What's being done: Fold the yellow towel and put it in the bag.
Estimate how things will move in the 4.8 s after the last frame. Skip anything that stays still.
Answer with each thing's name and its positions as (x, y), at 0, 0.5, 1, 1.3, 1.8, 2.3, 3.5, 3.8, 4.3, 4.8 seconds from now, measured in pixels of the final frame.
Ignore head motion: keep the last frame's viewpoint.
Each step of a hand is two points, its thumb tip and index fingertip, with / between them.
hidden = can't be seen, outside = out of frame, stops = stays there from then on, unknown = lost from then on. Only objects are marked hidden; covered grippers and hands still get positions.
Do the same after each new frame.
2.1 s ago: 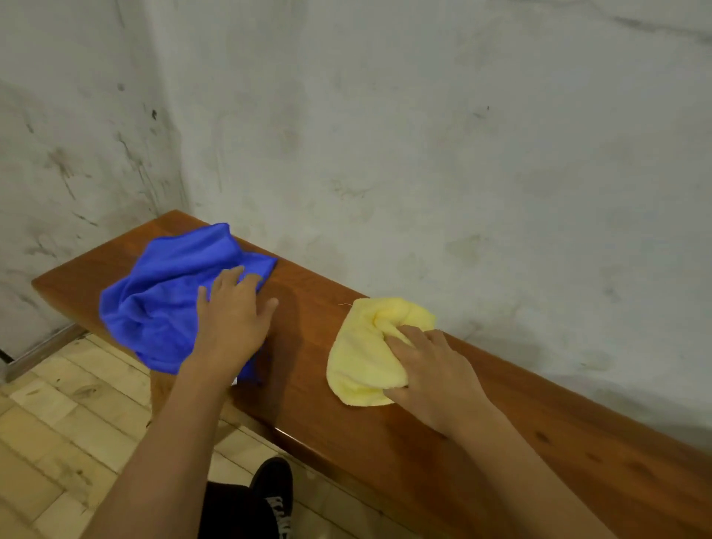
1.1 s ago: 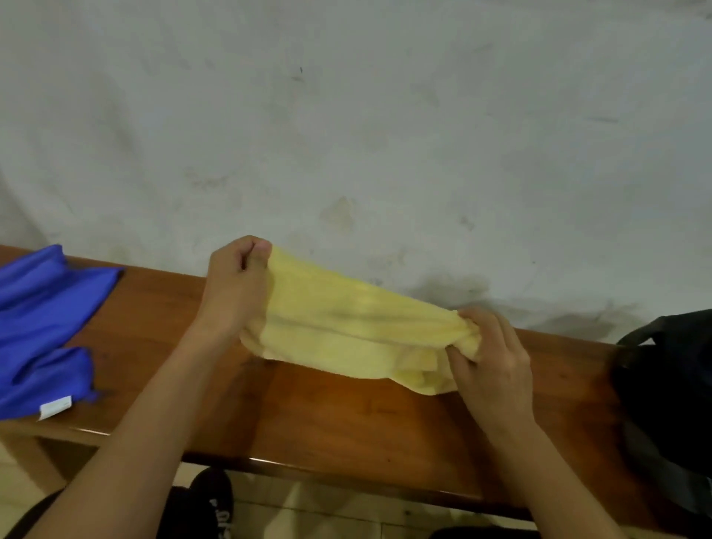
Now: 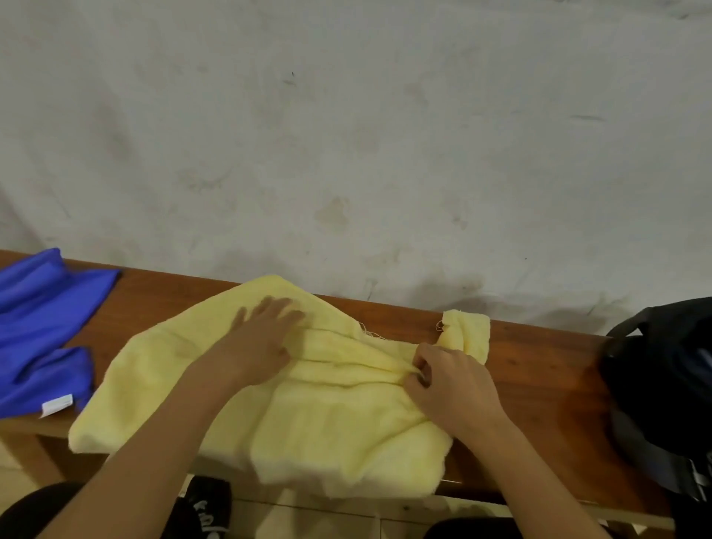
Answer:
yellow towel: (300, 395) (283, 396) (272, 384) (279, 381) (280, 378) (293, 379) (302, 379) (308, 382) (312, 383) (312, 388)
left hand: (291, 347)/(303, 309) (347, 342)/(317, 304) (437, 388)/(424, 340) (426, 354)/(424, 320) (414, 345)/(420, 325) (400, 327)/(404, 307) (426, 358)/(420, 316) (426, 357)/(424, 315) (424, 358)/(422, 320) (381, 389)/(338, 336)
right hand: (408, 366)/(416, 368) (425, 347)/(434, 322) (447, 350)/(478, 323) (430, 358)/(422, 363) (417, 355)/(403, 335) (514, 339)/(496, 355) (485, 362)/(505, 358) (505, 374)/(512, 389) (536, 394)/(534, 359) (483, 384)/(491, 349)

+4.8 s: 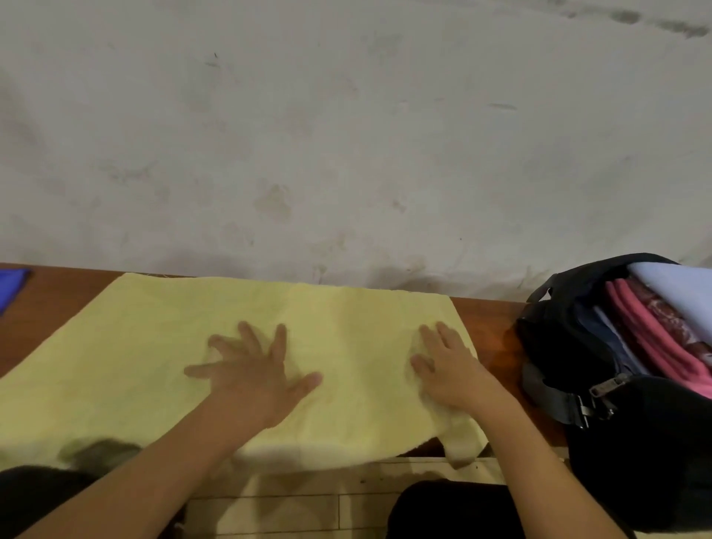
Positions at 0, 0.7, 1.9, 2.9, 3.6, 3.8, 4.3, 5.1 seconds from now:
yellow towel: (250, 372) (247, 365) (250, 357) (278, 367) (286, 374) (286, 370) (295, 364) (311, 370)
left hand: (318, 366)/(277, 320) (356, 386)/(351, 358) (315, 408)/(344, 402) (211, 360)/(189, 319) (87, 337)/(56, 343) (117, 339)/(112, 337) (140, 281)/(181, 303) (202, 320)/(193, 322)
right hand: (415, 353)/(422, 321) (405, 341)/(412, 311) (447, 390)/(421, 378) (361, 342)/(372, 327) (193, 409)/(198, 358) stops

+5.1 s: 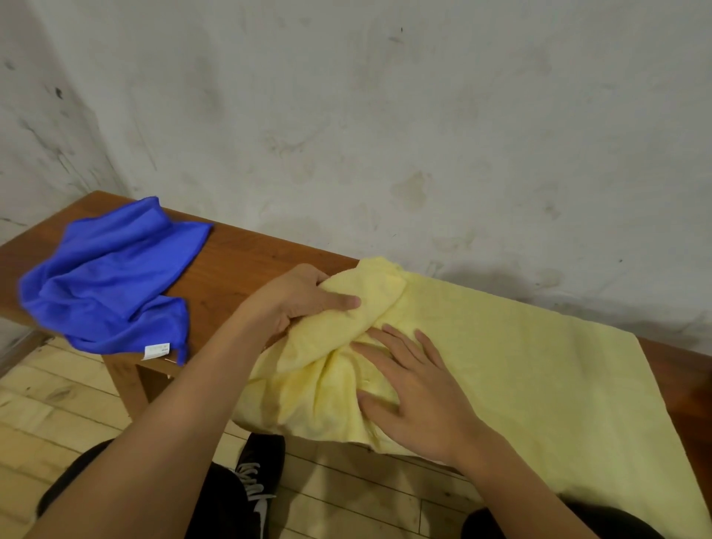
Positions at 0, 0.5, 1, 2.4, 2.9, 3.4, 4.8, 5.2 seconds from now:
yellow towel: (473, 383) (453, 364) (448, 368) (411, 363) (392, 360) (405, 365) (400, 366) (399, 361)
left hand: (365, 304)/(347, 302) (294, 249)/(268, 209) (304, 307)/(254, 260) (204, 314)/(163, 286) (311, 322)/(285, 271) (360, 331)/(333, 270) (454, 330)/(430, 279) (457, 329)/(433, 279)
right hand: (358, 391)/(352, 341) (357, 388)/(355, 336) (350, 420)/(356, 352) (351, 433)/(352, 367) (406, 365)/(414, 318) (453, 375)/(464, 324) (596, 363)/(626, 343) (631, 365)/(662, 354)

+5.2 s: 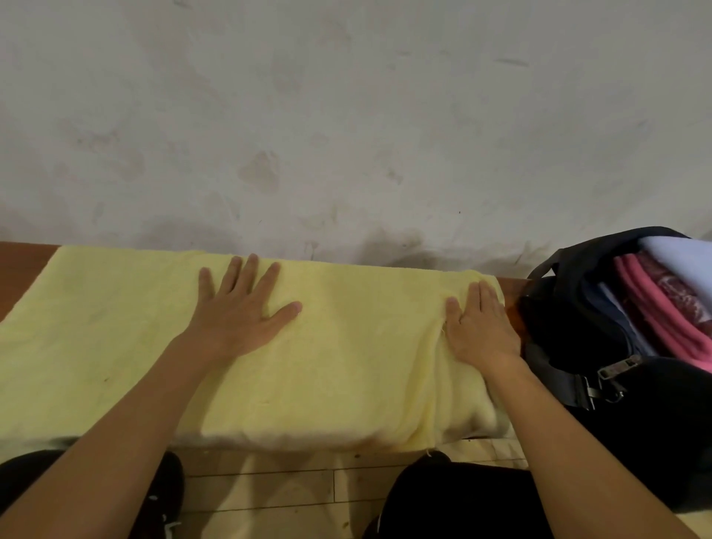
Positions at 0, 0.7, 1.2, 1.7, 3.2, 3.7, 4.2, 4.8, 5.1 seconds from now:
yellow towel: (250, 350) (260, 346) (261, 346) (257, 345) (303, 350) (284, 345) stops
left hand: (297, 304)/(275, 260) (436, 395)/(442, 344) (435, 400)/(441, 345) (438, 398)/(444, 345) (303, 335)/(301, 293) (194, 304)/(163, 262) (191, 295)/(154, 261) (303, 340)/(267, 358) (332, 344)/(293, 355)
right hand: (452, 300)/(478, 284) (534, 342)/(517, 331) (539, 342)/(525, 331) (474, 296)/(483, 284) (372, 293)/(395, 268) (357, 287)/(420, 268) (357, 288)/(387, 261) (319, 304)/(281, 285) (320, 306)/(288, 291)

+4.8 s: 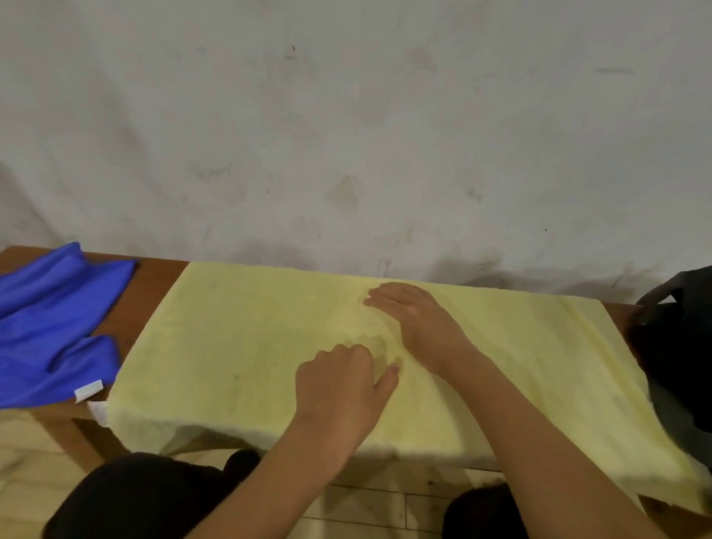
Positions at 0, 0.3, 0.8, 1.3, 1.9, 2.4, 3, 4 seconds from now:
yellow towel: (378, 361) (377, 359) (386, 358) (360, 353) (354, 311) (409, 177) (403, 347) (383, 382)
left hand: (397, 355)/(362, 370) (423, 361)/(385, 369) (395, 369)/(380, 375) (312, 309)/(324, 323) (253, 220)/(283, 227) (259, 94)/(297, 78) (313, 363)/(280, 366) (300, 322)/(279, 283)
right hand: (404, 322)/(369, 302) (405, 323)/(374, 307) (411, 308)/(390, 300) (426, 282)/(430, 296) (454, 269)/(473, 286) (576, 87)/(541, 71) (483, 365)/(507, 386) (456, 328)/(475, 308)

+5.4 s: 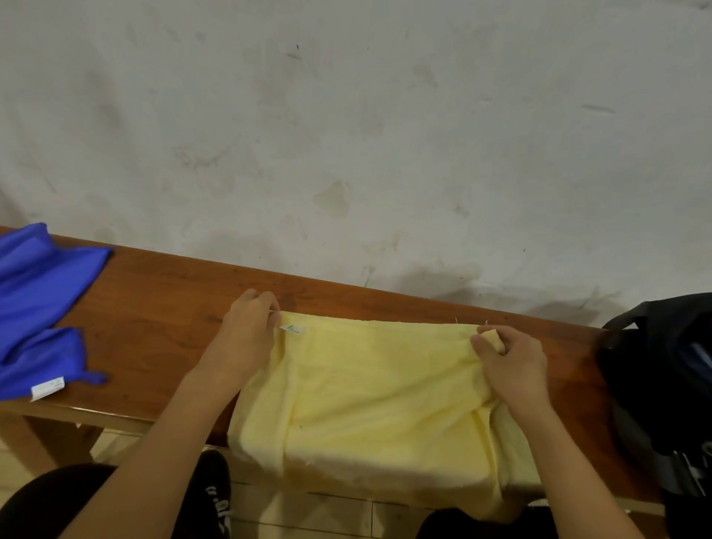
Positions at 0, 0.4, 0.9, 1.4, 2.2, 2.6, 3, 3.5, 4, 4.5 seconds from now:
yellow towel: (380, 406) (379, 408) (377, 409) (379, 412) (380, 412) (380, 413) (372, 406) (365, 358) (382, 174) (346, 311)
left hand: (273, 310)/(279, 318) (267, 306)/(269, 312) (259, 319)/(263, 322) (244, 319)/(245, 323) (249, 316)/(252, 322) (251, 322)/(261, 321) (236, 309)/(245, 312) (200, 187)/(209, 185) outside outside
right hand: (475, 335)/(475, 331) (478, 324)/(478, 335) (474, 330)/(481, 338) (480, 336)/(485, 341) (480, 335)/(478, 334) (478, 339)/(471, 335) (485, 324)/(478, 325) (538, 232)/(524, 224) (694, 80)/(682, 81) outside

